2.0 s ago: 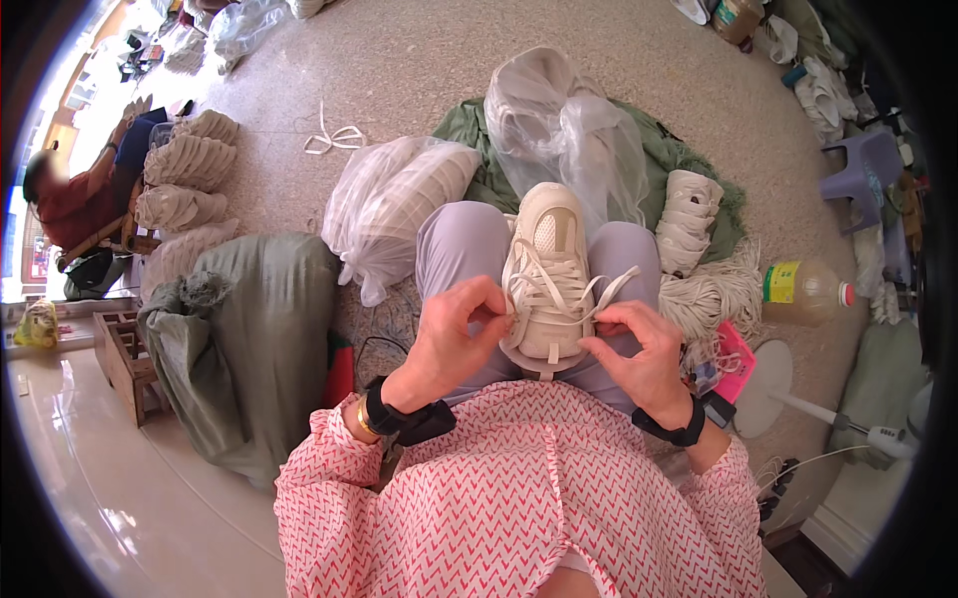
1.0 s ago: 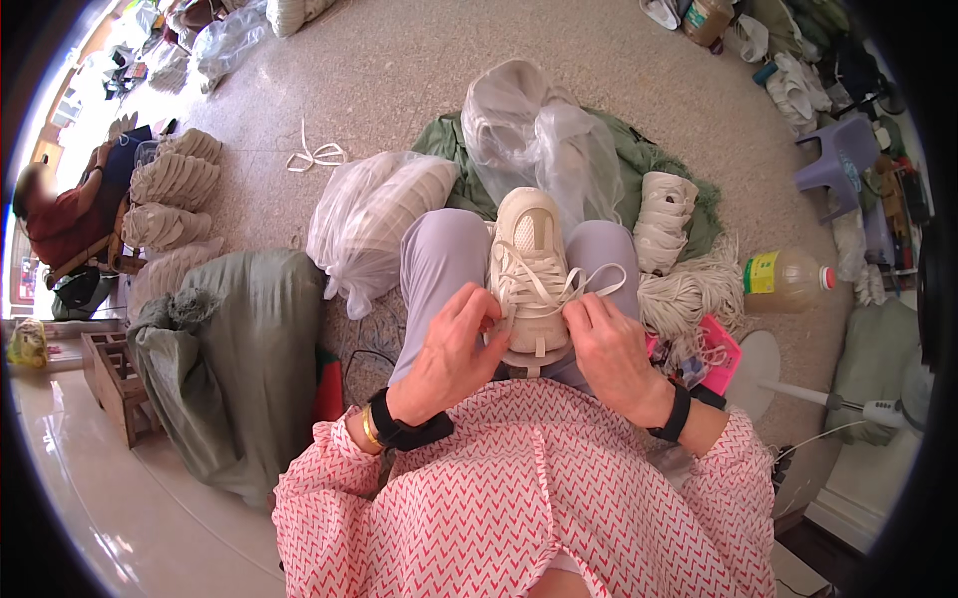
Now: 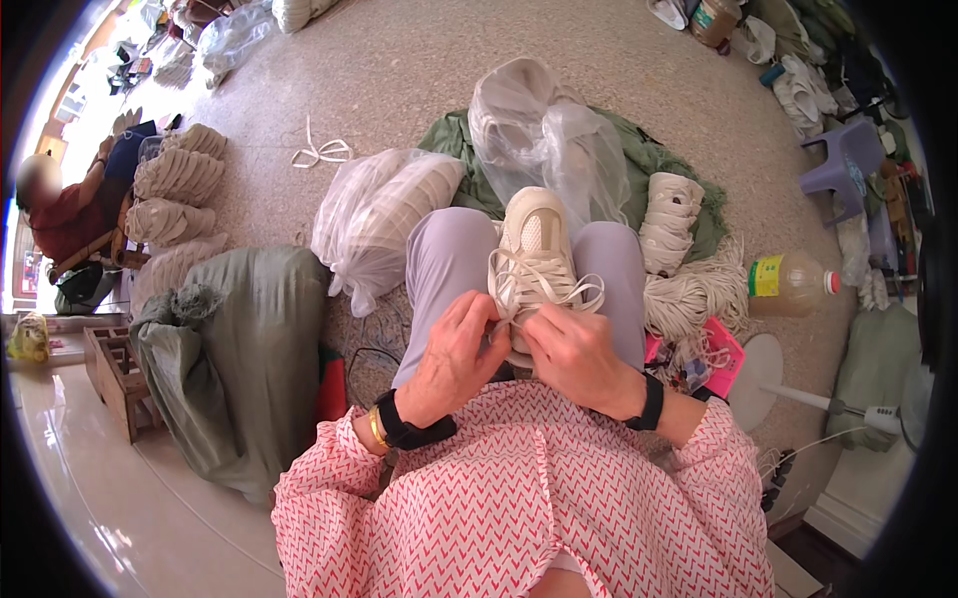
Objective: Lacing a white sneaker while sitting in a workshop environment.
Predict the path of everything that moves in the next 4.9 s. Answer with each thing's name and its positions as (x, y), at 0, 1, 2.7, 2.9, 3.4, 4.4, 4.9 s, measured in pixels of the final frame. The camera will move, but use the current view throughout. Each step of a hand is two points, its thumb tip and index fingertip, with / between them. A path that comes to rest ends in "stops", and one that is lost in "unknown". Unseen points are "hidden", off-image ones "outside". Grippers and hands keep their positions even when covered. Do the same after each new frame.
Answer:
white sneaker upper: (534, 272) (535, 276) (475, 253) (461, 225) (489, 236) hidden hidden
white sneaker upper: hidden hidden (546, 286) (590, 295) (755, 227) (541, 270) (538, 271)
flat white shoelace: (536, 284) (535, 295) (455, 244) (439, 210) (481, 225) hidden hidden
left hand: (500, 329)/(495, 319) (476, 312)/(482, 301) (464, 327)/(431, 324) (454, 295)/(422, 293) (476, 312)/(446, 306) (475, 312)/(463, 299) (505, 310)/(504, 286)
right hand: (527, 337)/(533, 335) (571, 344)/(588, 329) (551, 343)/(563, 322) (631, 328)/(647, 287) (796, 288)/(780, 274) (562, 346)/(571, 320) (556, 353)/(557, 315)

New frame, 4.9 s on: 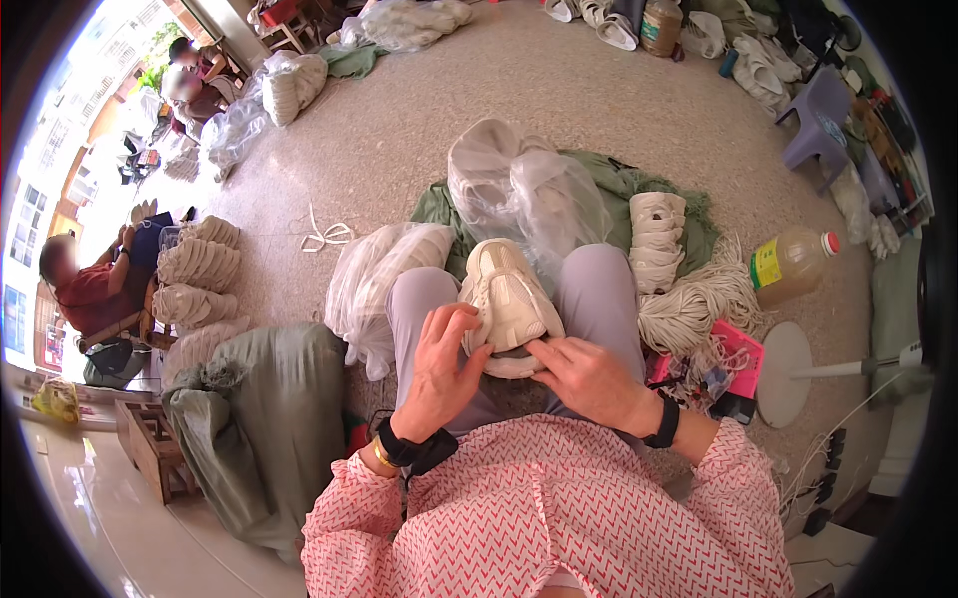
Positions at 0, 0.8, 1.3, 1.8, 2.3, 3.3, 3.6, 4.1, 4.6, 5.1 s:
flat white shoelace: hidden hidden hidden (657, 329) (689, 279) (639, 250) (564, 308) (612, 273) (568, 285) (564, 311)
left hand: (485, 346)/(476, 323) (469, 363)/(463, 344) (465, 370)/(453, 349) (463, 373)/(449, 352) (462, 369)/(449, 349) (460, 356)/(459, 330) (540, 292)/(553, 292) (529, 277)/(549, 309) (418, 266)/(423, 313) (358, 272)/(360, 309)
right hand: (542, 379)/(534, 343) (553, 396)/(544, 369) (646, 339)/(649, 337) (647, 327)/(650, 331) (689, 281)/(687, 289) (688, 201)/(684, 209) (574, 305)/(567, 300) (693, 257)/(692, 259) (749, 282)/(750, 288) (786, 335)/(786, 335)

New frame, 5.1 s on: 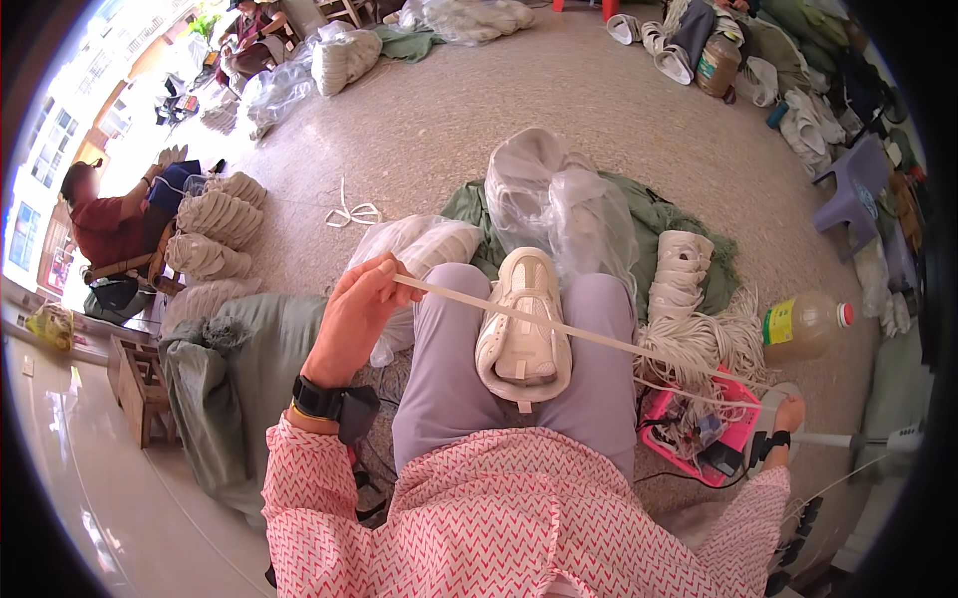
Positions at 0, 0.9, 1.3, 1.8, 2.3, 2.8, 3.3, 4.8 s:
flat white shoelace: (584, 335) (531, 332) (551, 357) (553, 362) (570, 325) (567, 317) (561, 315) (545, 315)
left hand: (389, 261)/(385, 298) (515, 336)/(496, 332) (510, 353)/(497, 340) (510, 367)/(498, 354) (512, 366)/(498, 353) (515, 365)/(499, 354) (515, 364)/(499, 353) (525, 326)/(506, 315)
right hand: (793, 399)/(792, 399) (554, 334)/(557, 332) (556, 363)/(557, 358) (557, 364)/(559, 359) (556, 319)/(561, 319) (561, 317)/(567, 318) (561, 315)/(565, 315) (555, 318)/(565, 326)

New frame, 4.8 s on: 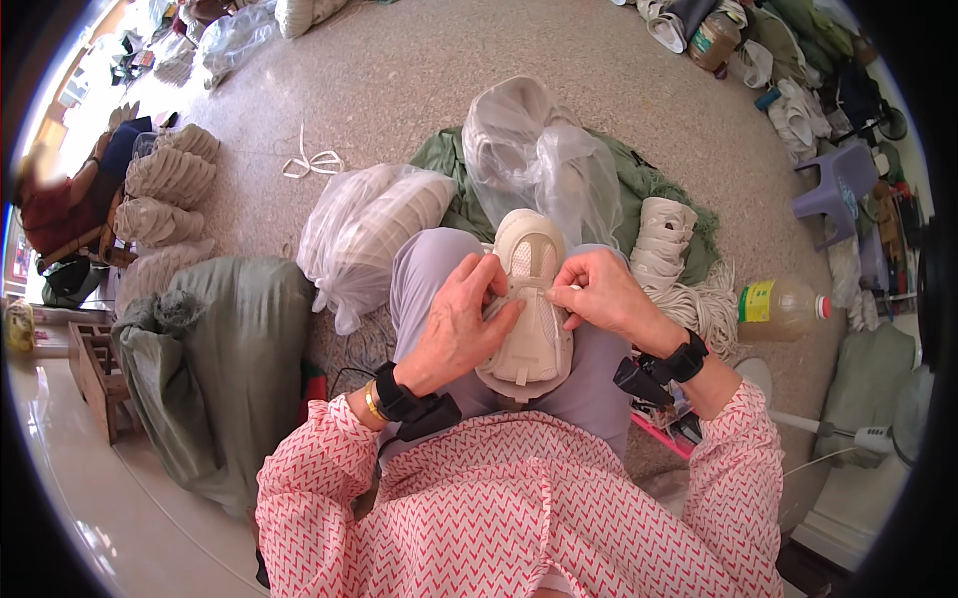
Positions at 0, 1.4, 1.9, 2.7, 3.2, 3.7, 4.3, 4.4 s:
flat white shoelace: (539, 290) (531, 289) (528, 288) (526, 290) (527, 287) (524, 285) (513, 287) (512, 288)
left hand: (518, 302)/(497, 290) (509, 296)/(496, 288) (510, 294)/(502, 283) (492, 288)/(483, 282) (493, 282)/(486, 281) (487, 276)/(478, 273) (431, 298)/(424, 287) (438, 302)/(431, 289)
right hand: (548, 292)/(559, 301) (546, 291)/(552, 288) (538, 288)/(541, 286) (542, 304)/(551, 284) (540, 300)/(550, 281) (538, 298)/(547, 279) (576, 309)/(571, 290) (576, 308)/(571, 289)

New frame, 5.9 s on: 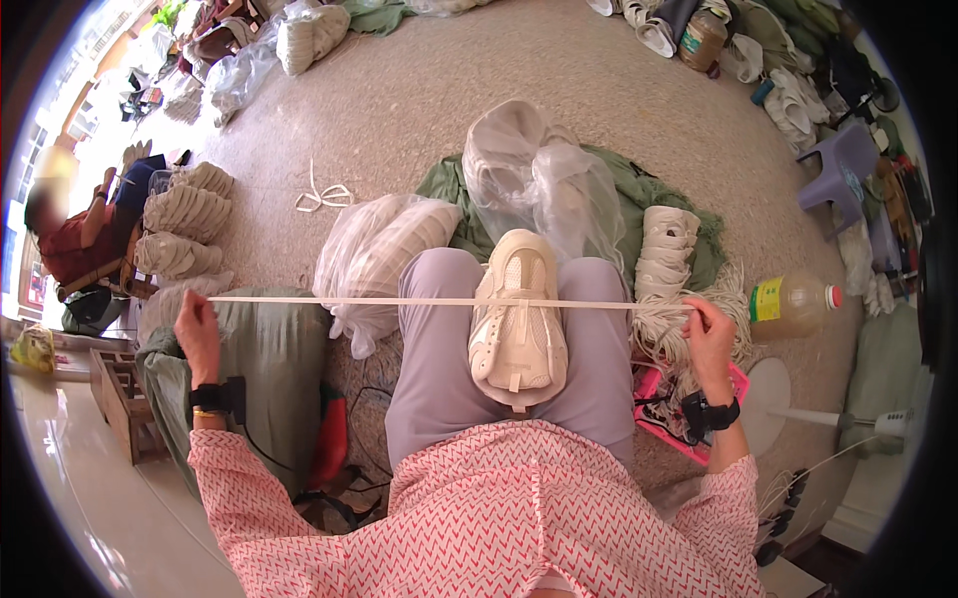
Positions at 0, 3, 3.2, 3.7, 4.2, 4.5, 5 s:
left hand: (205, 302)/(205, 304) (148, 286)/(148, 290) (161, 289)/(163, 294) (447, 373)/(441, 373) (467, 309)/(462, 305) (470, 305)/(465, 305) (480, 298)/(475, 295)
right hand: (693, 311)/(685, 299) (803, 361)/(802, 368) (797, 321)/(792, 325) (587, 350)/(580, 346) (558, 293)/(549, 263) (557, 294)/(547, 266) (548, 296)/(543, 283)

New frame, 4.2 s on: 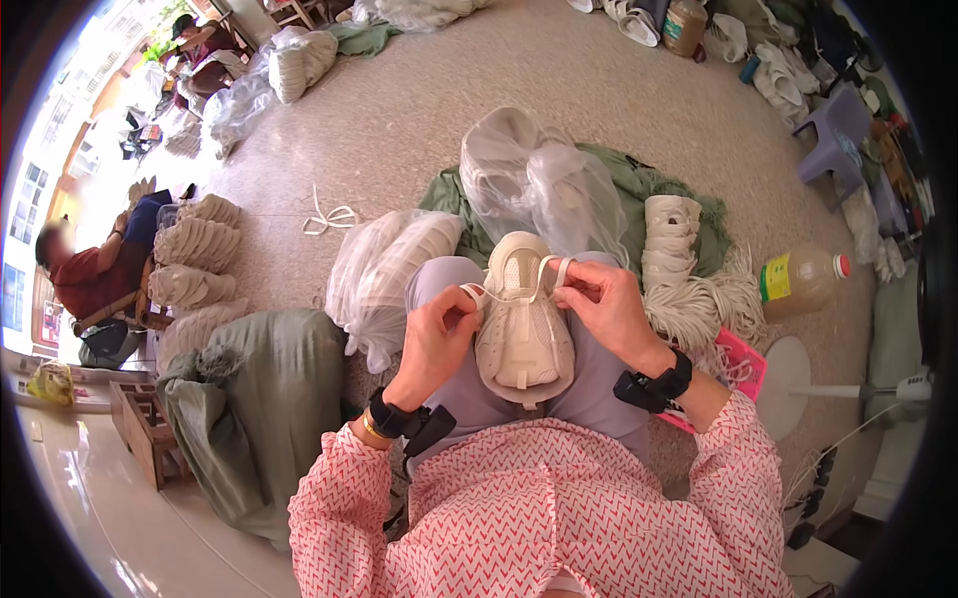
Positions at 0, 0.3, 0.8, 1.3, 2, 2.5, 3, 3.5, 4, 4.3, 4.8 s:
left hand: (474, 314)/(469, 310) (477, 310)/(472, 310) (485, 302)/(480, 299) (495, 292)/(490, 292) (499, 295)/(489, 288) (501, 294)/(494, 290) (500, 293)/(494, 289) (500, 293)/(493, 292) (508, 301)/(495, 291) (522, 308)/(499, 295) (529, 308)/(499, 284)
right hand: (561, 290)/(549, 262) (559, 291)/(547, 265) (550, 293)/(544, 282) (549, 293)/(543, 282) (548, 292)/(550, 284) (549, 289)/(557, 283) (550, 289)/(553, 287) (546, 301)/(556, 292) (554, 324)/(552, 292) (554, 321)/(550, 293) (557, 302)/(552, 288)

